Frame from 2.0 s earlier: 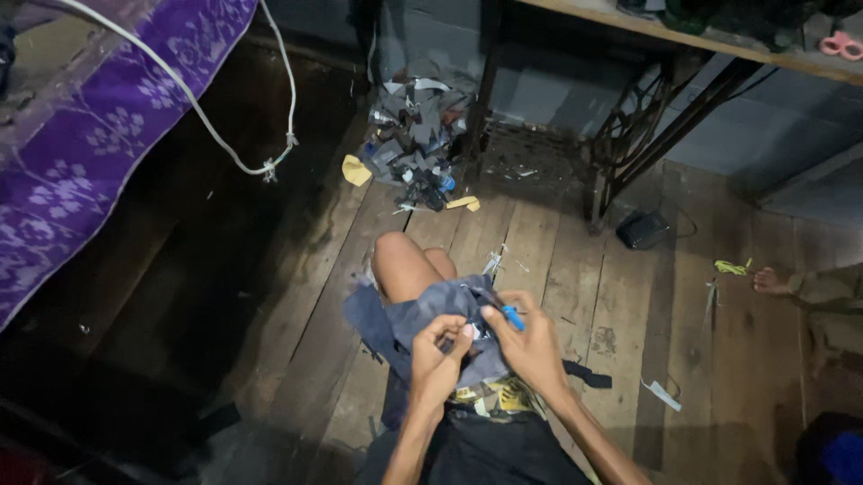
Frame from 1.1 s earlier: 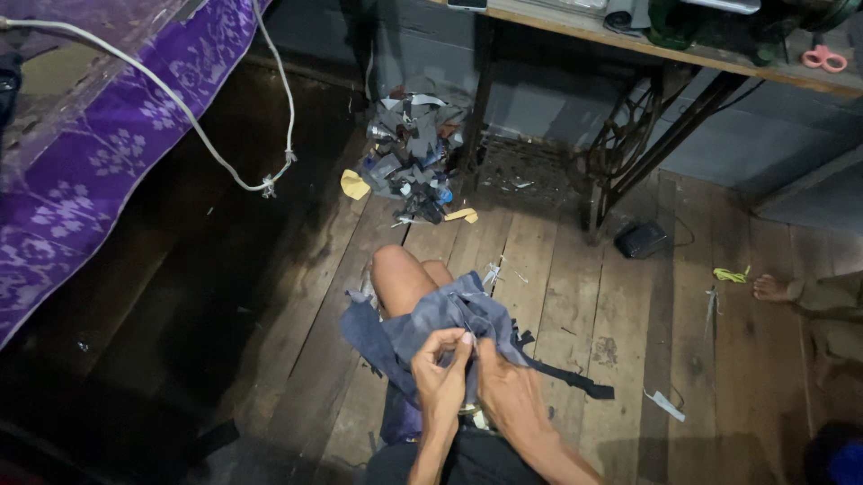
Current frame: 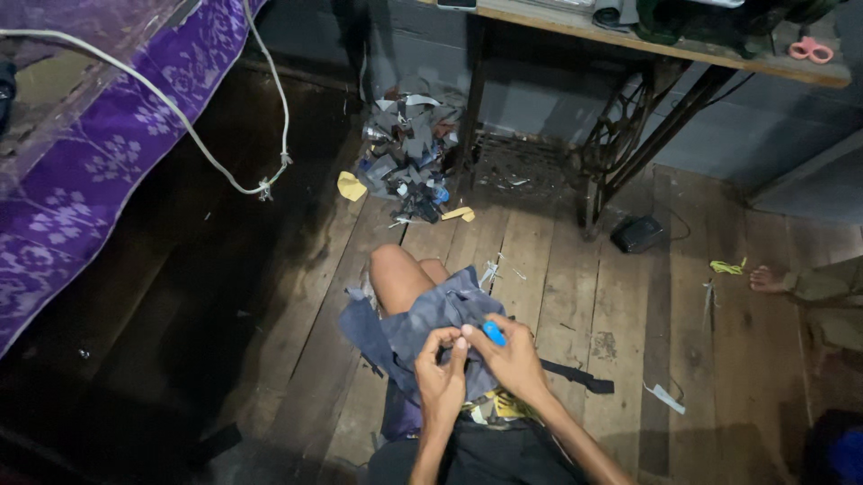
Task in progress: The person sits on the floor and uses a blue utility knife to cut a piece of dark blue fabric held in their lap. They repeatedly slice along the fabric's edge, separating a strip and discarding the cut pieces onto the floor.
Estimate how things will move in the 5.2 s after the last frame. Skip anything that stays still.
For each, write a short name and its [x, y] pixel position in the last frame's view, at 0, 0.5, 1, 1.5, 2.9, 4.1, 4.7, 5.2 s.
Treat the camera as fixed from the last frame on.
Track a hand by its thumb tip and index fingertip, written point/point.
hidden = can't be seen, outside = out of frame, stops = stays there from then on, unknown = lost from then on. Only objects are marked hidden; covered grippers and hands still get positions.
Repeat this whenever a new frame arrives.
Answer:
right hand: [470, 325]/[484, 330] [471, 329]/[485, 346] [467, 331]/[466, 340] [481, 317]/[479, 320] [470, 357]/[476, 359] [460, 326]/[483, 350] [478, 351]/[476, 359] [467, 354]/[471, 361]

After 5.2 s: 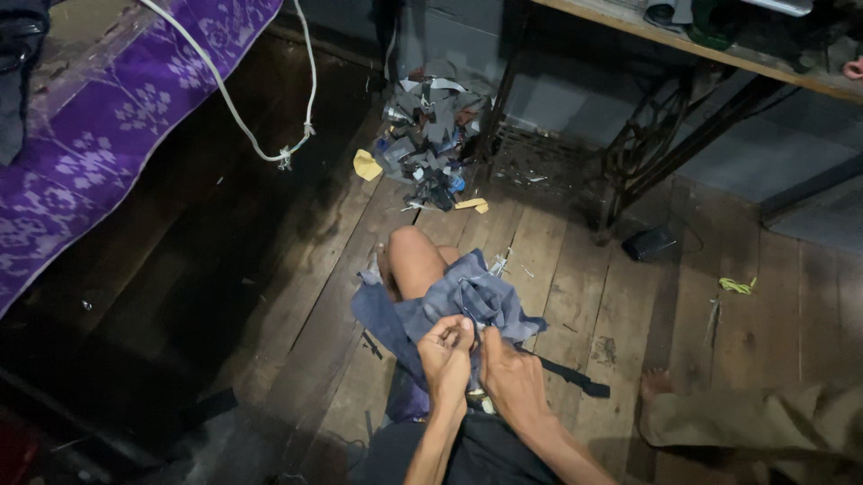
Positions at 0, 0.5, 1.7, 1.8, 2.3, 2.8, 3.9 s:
right hand: [485, 342]/[489, 350] [481, 342]/[487, 345] [480, 307]/[505, 331] [483, 306]/[510, 335] [487, 300]/[518, 322] [496, 317]/[488, 316] [475, 343]/[479, 343]

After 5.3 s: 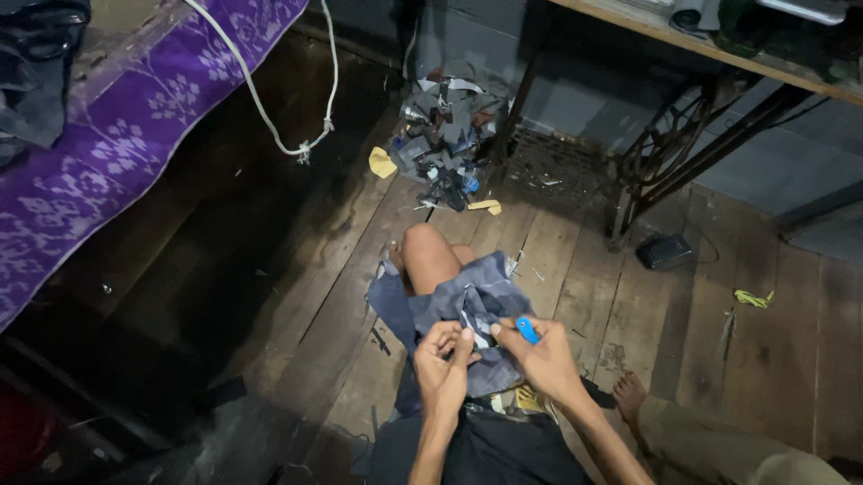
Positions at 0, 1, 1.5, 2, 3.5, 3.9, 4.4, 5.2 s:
blue utility knife: [526, 329] [520, 325] [524, 326] hidden hidden [533, 348] [518, 316] [531, 315]
left hand: [469, 329]/[469, 334] [468, 316]/[473, 332] [475, 327]/[475, 336] [487, 327]/[485, 324] [482, 334]/[448, 332] [478, 331]/[447, 327] [479, 334]/[449, 331] [487, 318]/[488, 321]
right hand: [491, 330]/[505, 345] [490, 320]/[533, 346] [494, 321]/[538, 344] [522, 340]/[516, 344] [497, 349]/[502, 353] [512, 338]/[508, 347] [491, 313]/[524, 333] [508, 310]/[524, 316]

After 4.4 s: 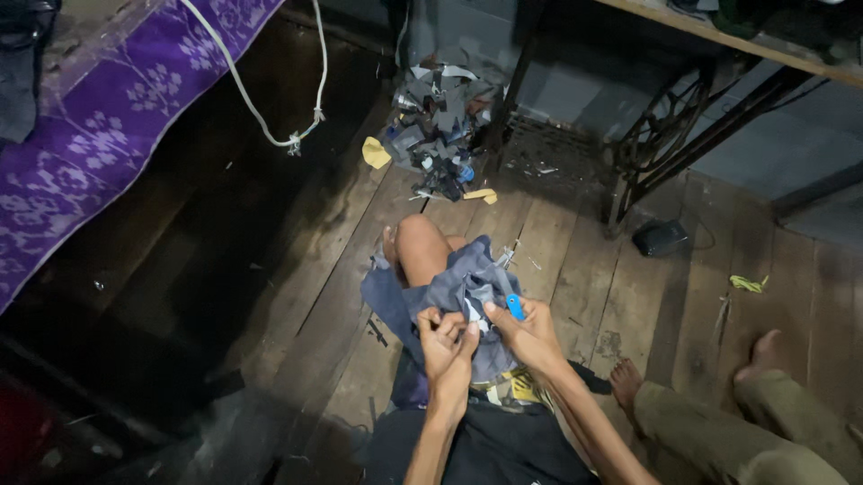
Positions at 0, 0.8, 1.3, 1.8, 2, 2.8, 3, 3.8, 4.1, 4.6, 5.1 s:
blue utility knife: [514, 304] [526, 304] hidden hidden hidden [520, 307] [520, 303] [530, 312] [524, 311] hidden hidden
left hand: [474, 323]/[444, 321] [482, 307]/[484, 311] [480, 307]/[484, 311] [480, 310]/[484, 315] [478, 310]/[479, 315] [482, 306]/[485, 308] [482, 310]/[485, 311] [488, 317]/[486, 318] [490, 322]/[475, 334] [482, 309]/[484, 313] [482, 310]/[482, 314]
right hand: [486, 302]/[520, 322] [503, 299]/[520, 304] [497, 329]/[503, 335] [491, 328]/[495, 332] [494, 331]/[497, 334] [489, 305]/[528, 327] [489, 304]/[528, 328] [496, 311]/[537, 332] [496, 313]/[536, 330] [504, 332]/[506, 344] [495, 333]/[503, 340]

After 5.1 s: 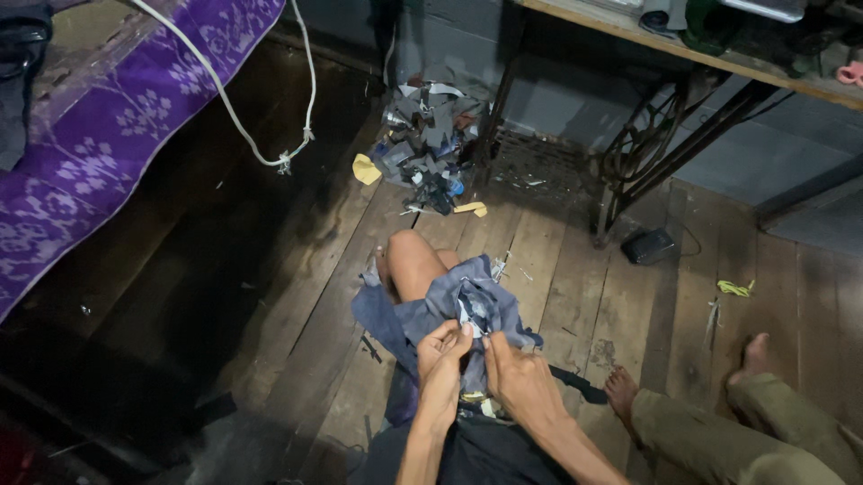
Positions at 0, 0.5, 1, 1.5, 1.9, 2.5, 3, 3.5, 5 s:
blue utility knife: hidden hidden [509, 322] [508, 323] [514, 322] [518, 320] [511, 317] [524, 311] [524, 329]
right hand: [486, 348]/[493, 354] [483, 345]/[489, 351] [485, 316]/[489, 316] [476, 323]/[488, 320] [507, 326]/[500, 316] [482, 328]/[516, 339] [477, 317]/[518, 335] [490, 311]/[532, 336] [489, 324]/[510, 347]

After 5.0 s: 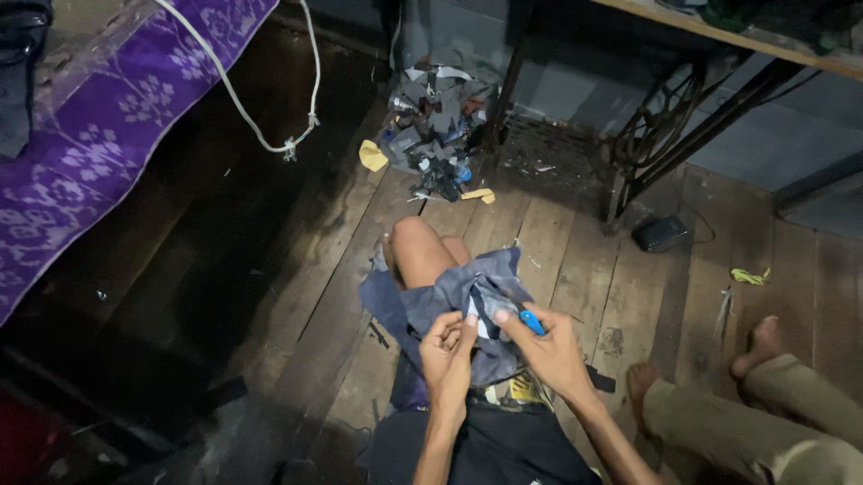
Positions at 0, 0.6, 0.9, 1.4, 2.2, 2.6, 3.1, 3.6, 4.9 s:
blue utility knife: [529, 319] [524, 310] [520, 326] [505, 345] [522, 296] [524, 292] [528, 292] [535, 281] [527, 282]
dark blue fabric: [449, 307] [450, 308] [449, 309] [453, 304] [450, 309] [451, 313] [457, 327] stops
left hand: [472, 318]/[472, 320] [460, 318]/[462, 320] [457, 327]/[458, 328] [438, 284]/[440, 288] [466, 325]/[450, 308] [441, 316]/[452, 301] [458, 309]/[460, 333] [473, 318]/[467, 333] [466, 310]/[450, 286]
right hand: [493, 315]/[514, 337] [493, 303]/[531, 333] [483, 321]/[495, 340] [479, 354]/[487, 339] [481, 300]/[522, 318] [499, 299]/[513, 293] [489, 303]/[520, 305] [500, 287]/[528, 300] [496, 298]/[524, 302]

